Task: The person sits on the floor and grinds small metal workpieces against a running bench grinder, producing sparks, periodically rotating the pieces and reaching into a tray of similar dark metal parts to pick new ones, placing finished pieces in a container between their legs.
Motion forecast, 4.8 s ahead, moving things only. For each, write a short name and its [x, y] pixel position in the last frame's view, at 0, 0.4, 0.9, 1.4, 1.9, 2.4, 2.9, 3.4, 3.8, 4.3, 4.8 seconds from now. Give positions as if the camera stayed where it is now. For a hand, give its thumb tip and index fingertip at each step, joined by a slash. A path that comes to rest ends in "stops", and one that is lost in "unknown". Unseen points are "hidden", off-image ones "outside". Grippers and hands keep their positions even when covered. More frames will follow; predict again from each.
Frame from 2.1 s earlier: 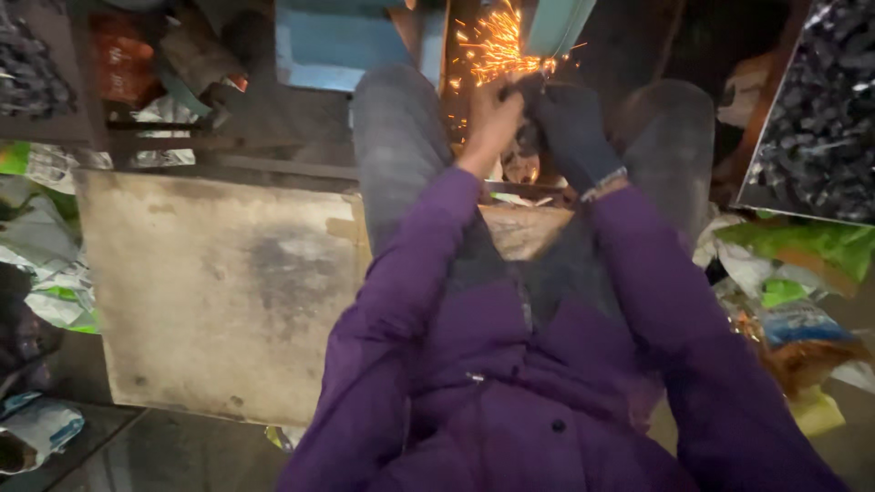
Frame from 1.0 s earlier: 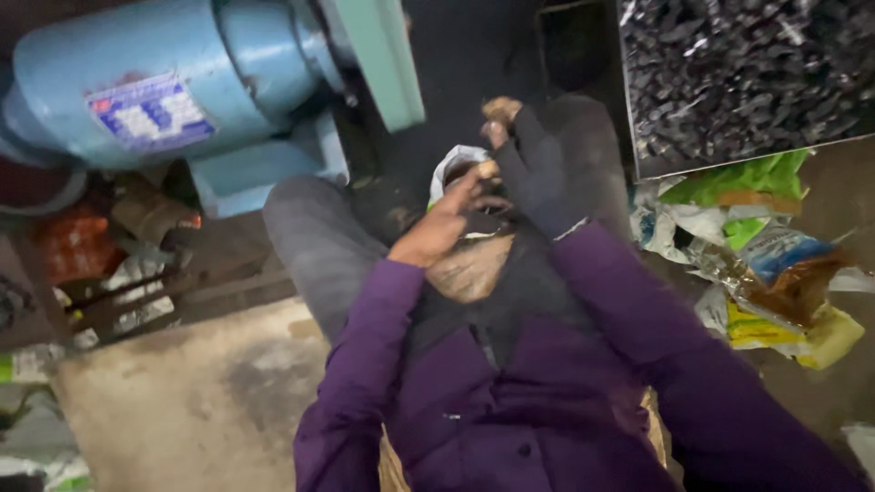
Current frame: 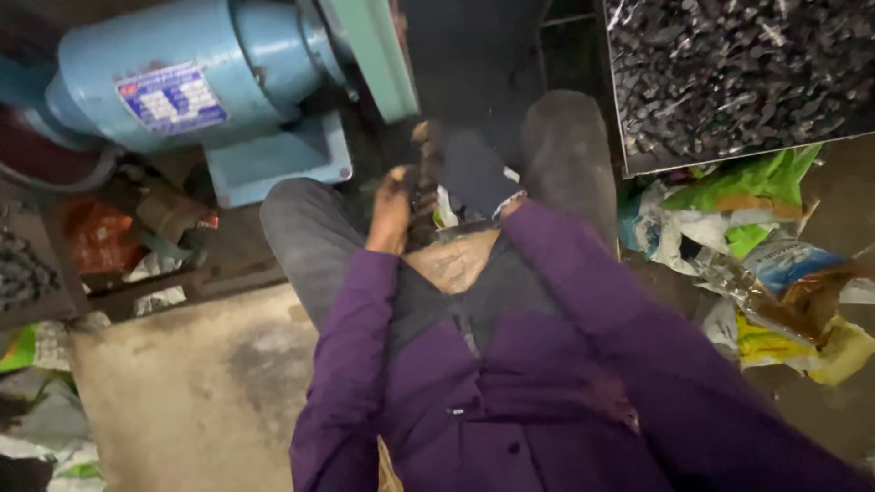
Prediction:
small metal workpiece: [422, 153] [427, 159] [426, 126] [434, 147] [434, 131] [433, 130] [426, 138] [421, 144] [441, 112] hidden hidden
left hand: [411, 171]/[417, 167] [422, 159]/[423, 142] [418, 154]/[418, 135] [422, 151]/[436, 146] [418, 148]/[424, 123] [424, 148]/[428, 124] [428, 157]/[422, 135] [410, 145]/[423, 139] [429, 154]/[427, 128] [467, 223]/[478, 202] [408, 171]/[412, 157]
right hand: [428, 158]/[421, 137] [430, 181]/[424, 184] [433, 141]/[427, 144] [428, 163]/[423, 173] [440, 138]/[434, 142] [439, 129]/[430, 128] [436, 173]/[428, 170] [416, 175]/[415, 169] [444, 99]/[435, 108] [654, 59]/[656, 36] [421, 165]/[416, 148]

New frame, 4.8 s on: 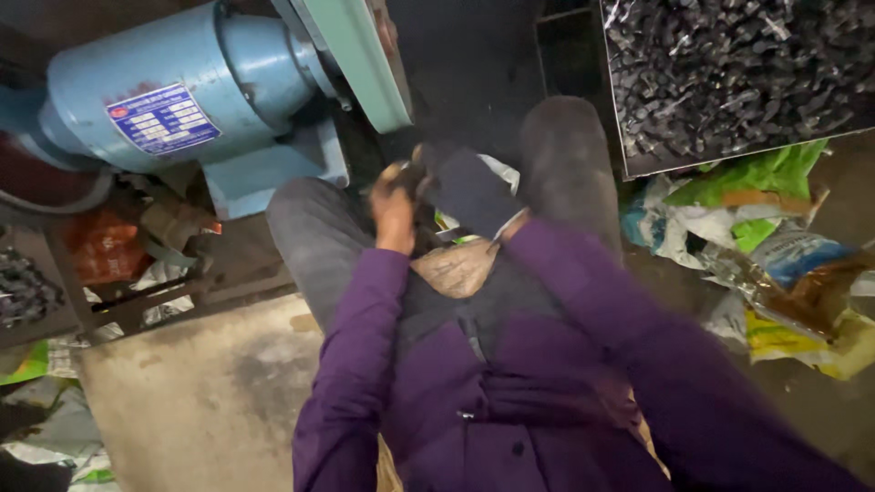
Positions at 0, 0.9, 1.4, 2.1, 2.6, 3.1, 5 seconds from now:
small metal workpiece: [417, 161] [418, 133] [419, 145] [416, 148] [430, 123] [421, 134] hidden
left hand: [404, 175]/[408, 161] [414, 168]/[417, 145] [416, 170]/[421, 138] [409, 169]/[412, 149] [431, 158]/[430, 127] [421, 164]/[420, 138] [443, 230]/[448, 198]
right hand: [414, 173]/[409, 155] [425, 142]/[425, 149] [423, 165]/[425, 153] [424, 165]/[424, 152] [441, 112]/[434, 123] [426, 165]/[424, 169] unknown

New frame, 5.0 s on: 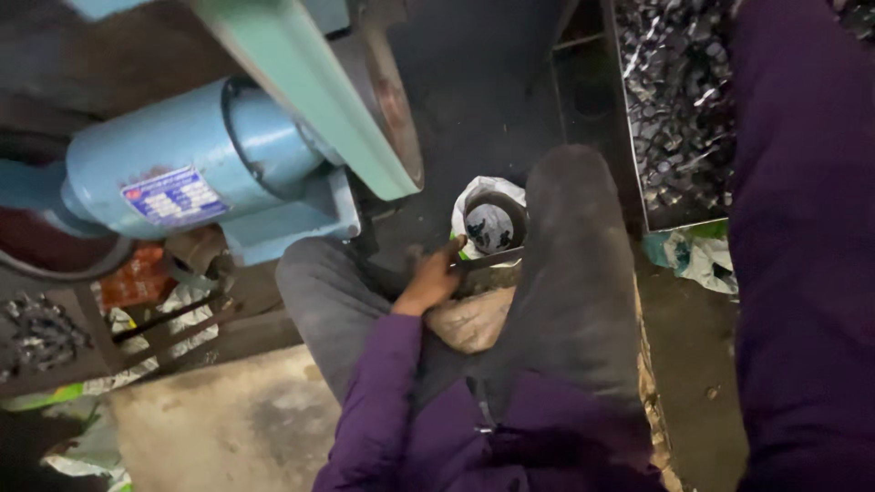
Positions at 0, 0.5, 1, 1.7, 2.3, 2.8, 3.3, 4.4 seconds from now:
small metal workpiece: hidden hidden [503, 130] [428, 182] [434, 194] [427, 187] [428, 219] [429, 195]
left hand: [456, 272]/[461, 238] [482, 297]/[507, 250] [436, 225]/[442, 209] [429, 217]/[430, 191] [429, 208]/[432, 185] [420, 200]/[428, 174] [421, 214]/[423, 189] [422, 196]/[433, 187]

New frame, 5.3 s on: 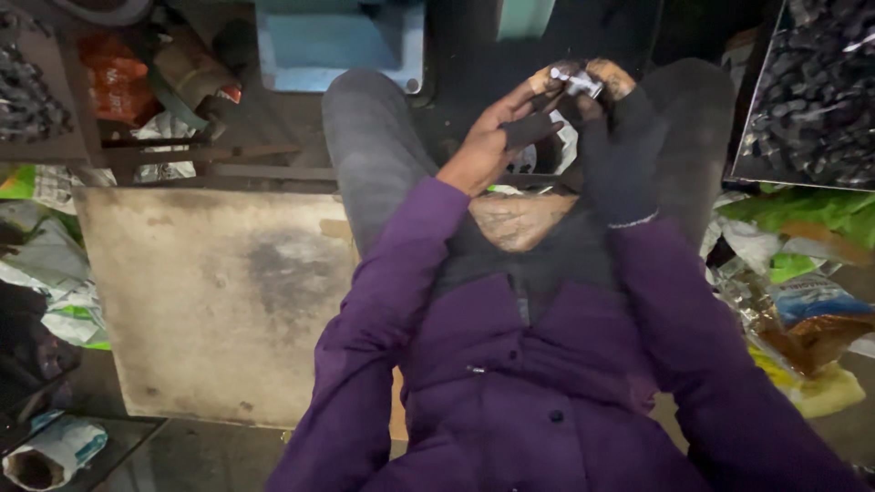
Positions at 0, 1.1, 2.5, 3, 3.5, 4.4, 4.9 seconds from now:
small metal workpiece: hidden hidden [517, 69] [522, 59] [521, 75] [521, 55] [532, 58]
left hand: [534, 127]/[547, 82] [511, 141]/[528, 104] [510, 85]/[522, 65] [507, 74]/[530, 60] [498, 94]/[503, 53] [507, 73]/[516, 61] [505, 87]/[515, 60]
right hand: [584, 96]/[587, 71] outside [521, 96]/[519, 91] [533, 67]/[523, 73] [539, 70]/[529, 78] [516, 90]/[515, 95] [546, 47]/[538, 49]

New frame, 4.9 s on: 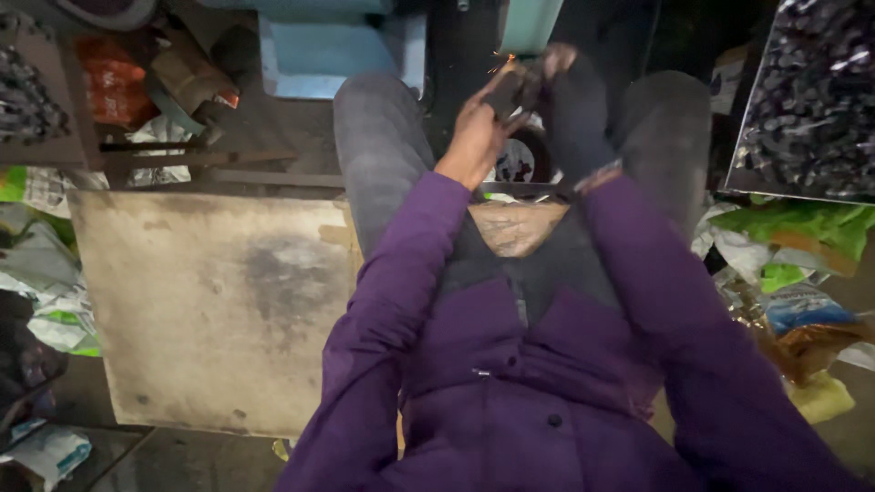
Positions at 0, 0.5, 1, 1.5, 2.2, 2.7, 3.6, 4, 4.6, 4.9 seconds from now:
small metal workpiece: hidden hidden hidden [504, 106] [523, 69] [523, 93] [540, 63] [534, 81] [513, 102] [536, 60]
left hand: [504, 99]/[514, 74] [540, 222]/[584, 192] [552, 205]/[589, 176] [482, 110]/[487, 85] [501, 109]/[515, 80] [504, 94]/[522, 80] [525, 101]/[532, 66] [513, 110]/[524, 70] [499, 91]/[514, 80] [519, 106]/[526, 70]
right hand: [546, 62]/[537, 64] [788, 17]/[806, 18] unknown

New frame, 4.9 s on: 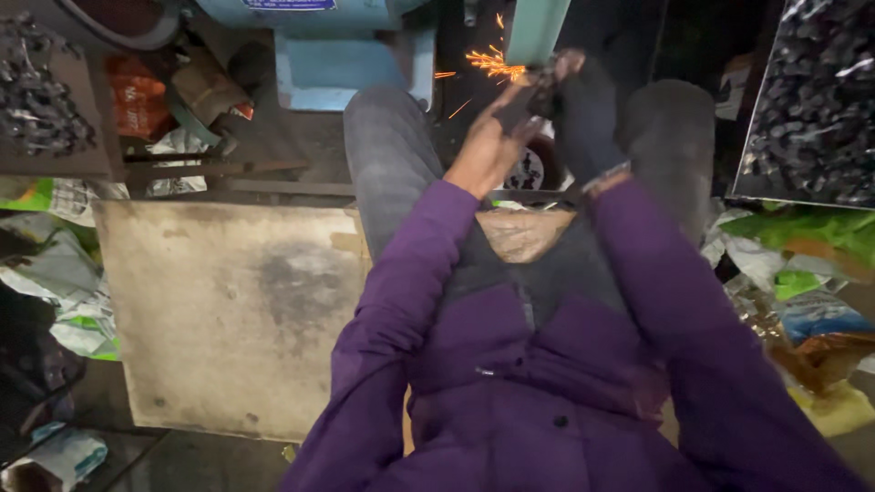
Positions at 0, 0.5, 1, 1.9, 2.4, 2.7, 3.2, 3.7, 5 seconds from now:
small metal workpiece: hidden hidden hidden [526, 78] [537, 82] [528, 86] [531, 98] [546, 70] [540, 73]
left hand: [525, 117]/[532, 81] [522, 189]/[541, 163] [512, 185]/[531, 157] [499, 122]/[517, 91] [511, 121]/[524, 79] [513, 98]/[534, 92] [516, 110]/[527, 89] [534, 109]/[543, 76] [515, 104]/[526, 78]
right hand: [558, 71]/[549, 68] [774, 20]/[792, 12] unknown

